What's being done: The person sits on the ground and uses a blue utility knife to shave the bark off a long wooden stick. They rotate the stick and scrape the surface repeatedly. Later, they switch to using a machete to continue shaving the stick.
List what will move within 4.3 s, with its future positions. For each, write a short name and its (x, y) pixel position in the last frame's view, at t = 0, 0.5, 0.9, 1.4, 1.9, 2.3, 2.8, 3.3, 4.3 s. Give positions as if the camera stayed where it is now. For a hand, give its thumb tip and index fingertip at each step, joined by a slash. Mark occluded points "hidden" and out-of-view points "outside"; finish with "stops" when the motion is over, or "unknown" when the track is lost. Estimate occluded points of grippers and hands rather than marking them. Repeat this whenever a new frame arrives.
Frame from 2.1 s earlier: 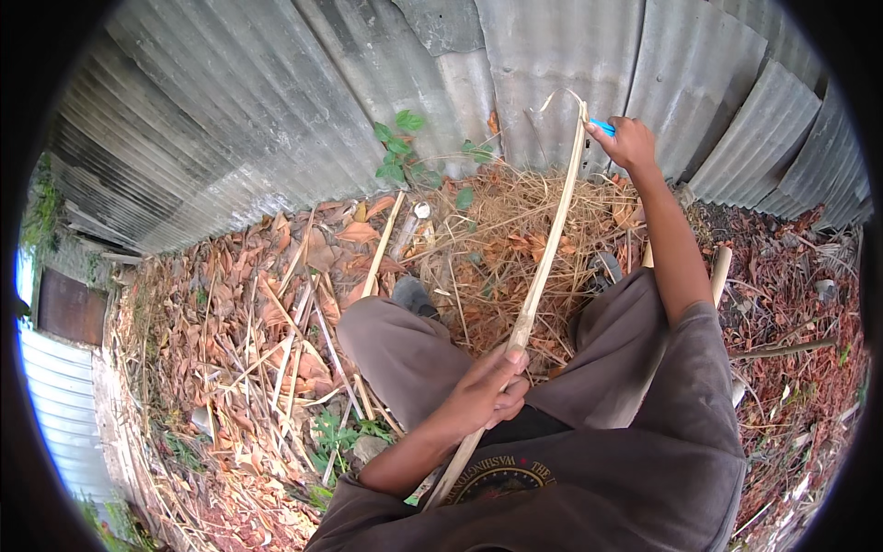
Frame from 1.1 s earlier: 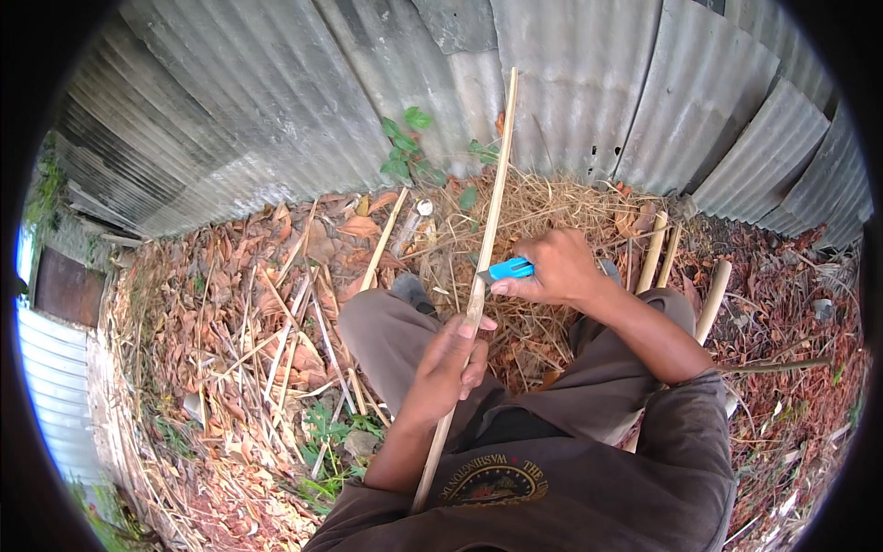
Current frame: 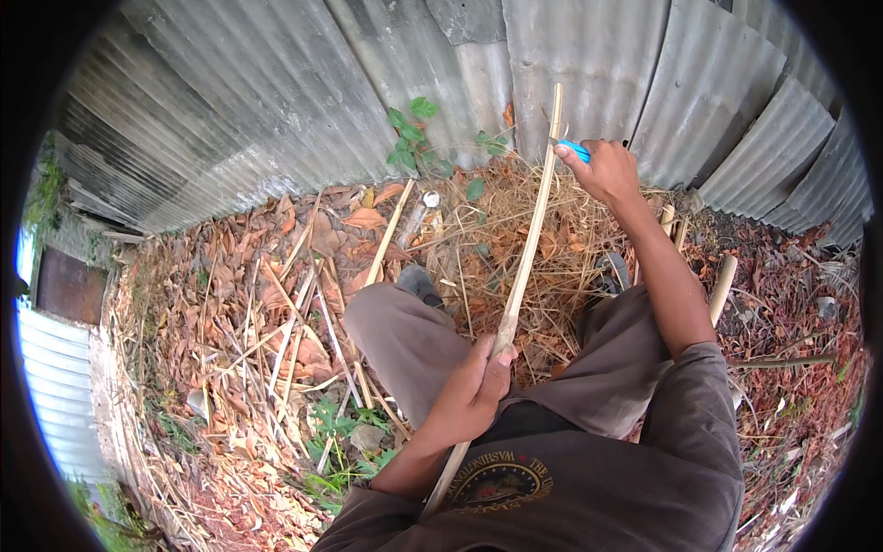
long pale wooden stick: (517, 293) (503, 304) (489, 279) (495, 275) (515, 290) (582, 342) (488, 284) (492, 277) (569, 323)
blue utility knife: (575, 150) (552, 204) (526, 258) (529, 242) (577, 148) (560, 189) (531, 252) (524, 255) hidden
left hand: (504, 352)/(513, 353) (498, 362)/(504, 360) (489, 335)/(493, 331) (497, 331)/(500, 331) (510, 362)/(513, 358) (537, 431)/(537, 421) (478, 327)/(495, 333) (482, 334)/(496, 341) (529, 416)/(534, 420)
right hand: (552, 150)/(585, 166) (617, 133)/(627, 168) (507, 286)/(546, 256) (509, 262)/(552, 237) (553, 149)/(586, 161) (680, 121)/(678, 150) (511, 273)/(549, 255) (503, 277)/(547, 252) (642, 91)/(653, 130)

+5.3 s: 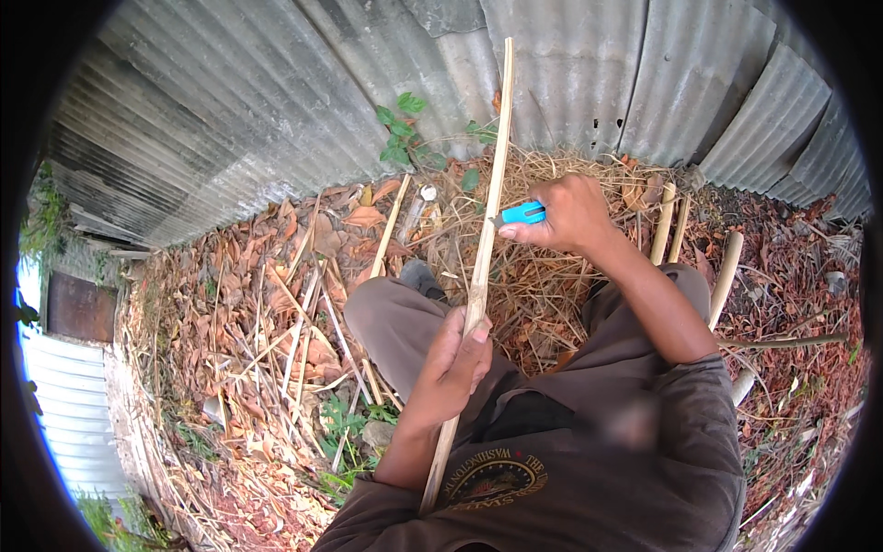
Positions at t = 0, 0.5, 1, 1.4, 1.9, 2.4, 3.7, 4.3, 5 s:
long pale wooden stick: (481, 270) (506, 283) (545, 319) (472, 272) (474, 269) (509, 293) (472, 275) (483, 280) (542, 321)
blue utility knife: (524, 213) (568, 128) (549, 170) (530, 211) (515, 213) (574, 115) (507, 240) (533, 168) (535, 199)
left hand: (483, 326)/(491, 328) (505, 353)/(511, 350) (514, 419)/(517, 415) (477, 332)/(482, 323) (482, 329)/(482, 322) (504, 364)/(505, 355) (481, 335)/(481, 320) (486, 340)/(486, 327) (509, 410)/(511, 392)
right hand: (501, 241)/(546, 216) (542, 132)/(583, 145) (662, 91)/(665, 131) (509, 241)/(550, 217) (493, 233)/(534, 203) (551, 114)/(587, 130) (487, 272)/(530, 238) (511, 187)/(551, 169) (637, 97)/(661, 125)

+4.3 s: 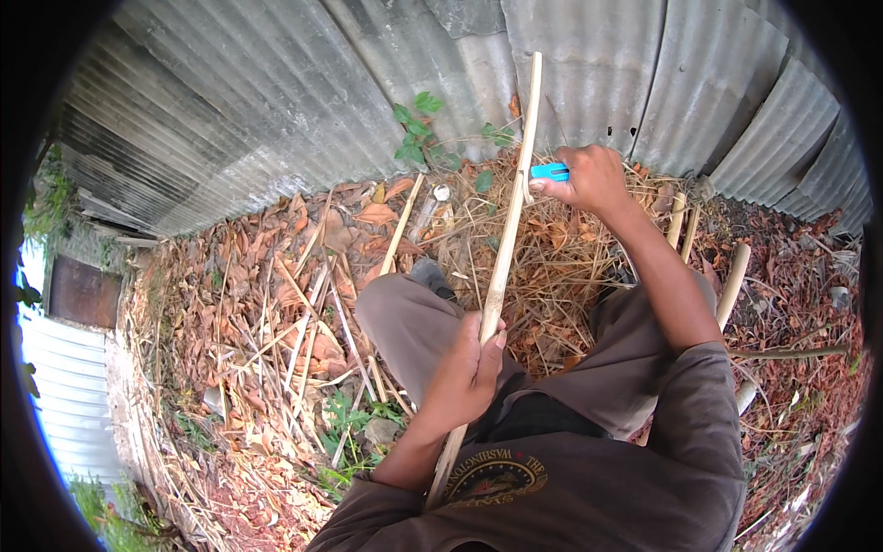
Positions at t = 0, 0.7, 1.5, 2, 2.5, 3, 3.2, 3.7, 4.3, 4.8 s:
long pale wooden stick: (499, 279) (554, 322) (512, 268) (507, 272) (509, 271) (584, 342) (474, 289) (478, 272) stops
blue utility knife: (550, 171) (552, 202) (553, 244) (552, 203) (566, 148) (548, 182) (540, 198) (516, 241) (509, 198) (530, 124)
left hand: (500, 339)/(500, 326) (520, 409)/(521, 391) (509, 336)/(500, 310) (504, 340)/(500, 316) (501, 341)/(500, 319) (523, 415)/(526, 392) (473, 352)/(478, 332) (485, 326)/(473, 287) (478, 327)/(465, 289) (482, 343)/(468, 302)
right hand: (529, 189)/(567, 173) (652, 106)/(674, 135) (531, 263)/(570, 248) (529, 222)/(571, 202) (544, 159)/(583, 154) (640, 115)/(662, 143) (625, 126)/(650, 149) (497, 262)/(538, 241) (491, 222)/(532, 195) (509, 134)/(551, 127)

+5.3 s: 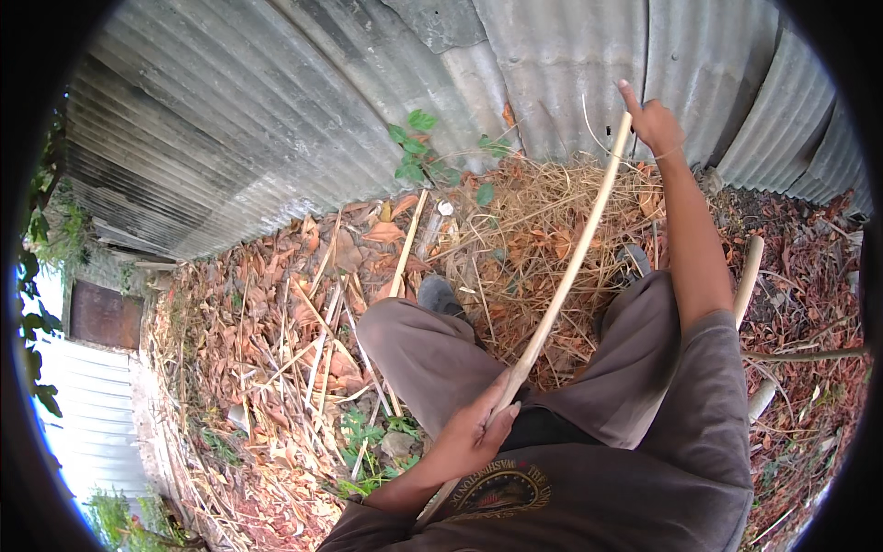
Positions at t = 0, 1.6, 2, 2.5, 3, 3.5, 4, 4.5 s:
long pale wooden stick: (546, 323) (529, 309) (514, 326) (475, 278) (488, 292) (577, 349) (490, 299) (479, 300)
blue utility knife: hidden (604, 103) (644, 138) (513, 238) (530, 181) (529, 210) (526, 245) (516, 263)
left hand: (519, 420)/(518, 377) (520, 355)/(538, 327) (502, 385)/(518, 359) (473, 325)/(487, 294) (492, 341)/(502, 310) (535, 423)/(558, 392) (481, 328)/(497, 349) (483, 346)/(484, 359)
right hand: (621, 87)/(647, 118) (579, 96)/(610, 119) (644, 127)/(660, 166) (492, 259)/(544, 241) (512, 187)/(559, 179) (671, 98)/(678, 126) (504, 269)/(563, 245) (497, 283)/(551, 259)

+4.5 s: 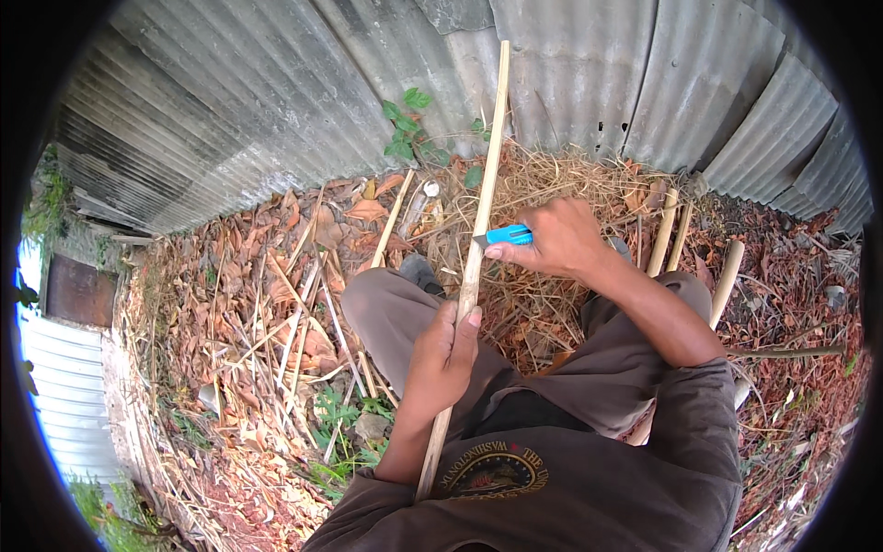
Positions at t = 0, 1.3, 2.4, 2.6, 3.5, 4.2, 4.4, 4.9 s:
long pale wooden stick: (473, 269) (510, 290) (469, 267) (471, 258) (520, 290) (474, 260) (473, 262) (488, 270)
blue utility knife: (509, 236) (589, 88) (508, 213) (511, 202) (610, 85) (514, 215) (512, 213) (549, 126)
left hand: (477, 315)/(476, 330) (499, 363)/(493, 371) (475, 320)/(468, 322) (475, 319)/(469, 321) (506, 376)/(497, 371) (477, 317)/(465, 276) (476, 326)/(461, 283) (486, 342)/(474, 298)
right hand: (491, 253)/(542, 235) (579, 83)/(607, 104) (489, 238)/(531, 211) (491, 225)/(533, 199) (591, 79)/(620, 103) (495, 236)/(550, 221) (491, 236)/(541, 213) (530, 129)/(574, 135)

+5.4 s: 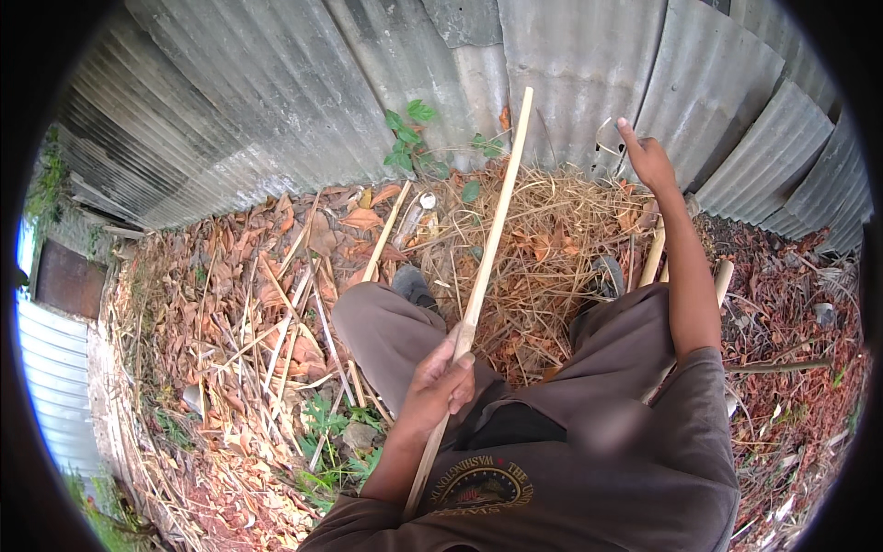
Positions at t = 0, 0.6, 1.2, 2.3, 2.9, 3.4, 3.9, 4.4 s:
long pale wooden stick: (475, 301) (486, 274) (520, 315) (485, 282) (514, 306) (473, 280) (461, 282) (524, 326)
blue utility knife: (540, 173) (526, 211) (613, 121) (526, 222) (605, 109) (562, 173) (503, 224) (629, 119)
left hand: (468, 363)/(472, 327) (492, 318)/(486, 280) (518, 374)/(515, 329) (489, 338)/(474, 297) (508, 387)/(502, 341) (471, 326)/(462, 288) (465, 337)/(451, 294) (496, 393)/(491, 346)
right hand: (619, 125)/(637, 164) (507, 227)/(550, 216) (600, 113)/(628, 141) (506, 245)/(554, 224) (591, 103)/(615, 131) (541, 173)/(578, 195) (482, 242)/(529, 224) (602, 101)/(625, 136)

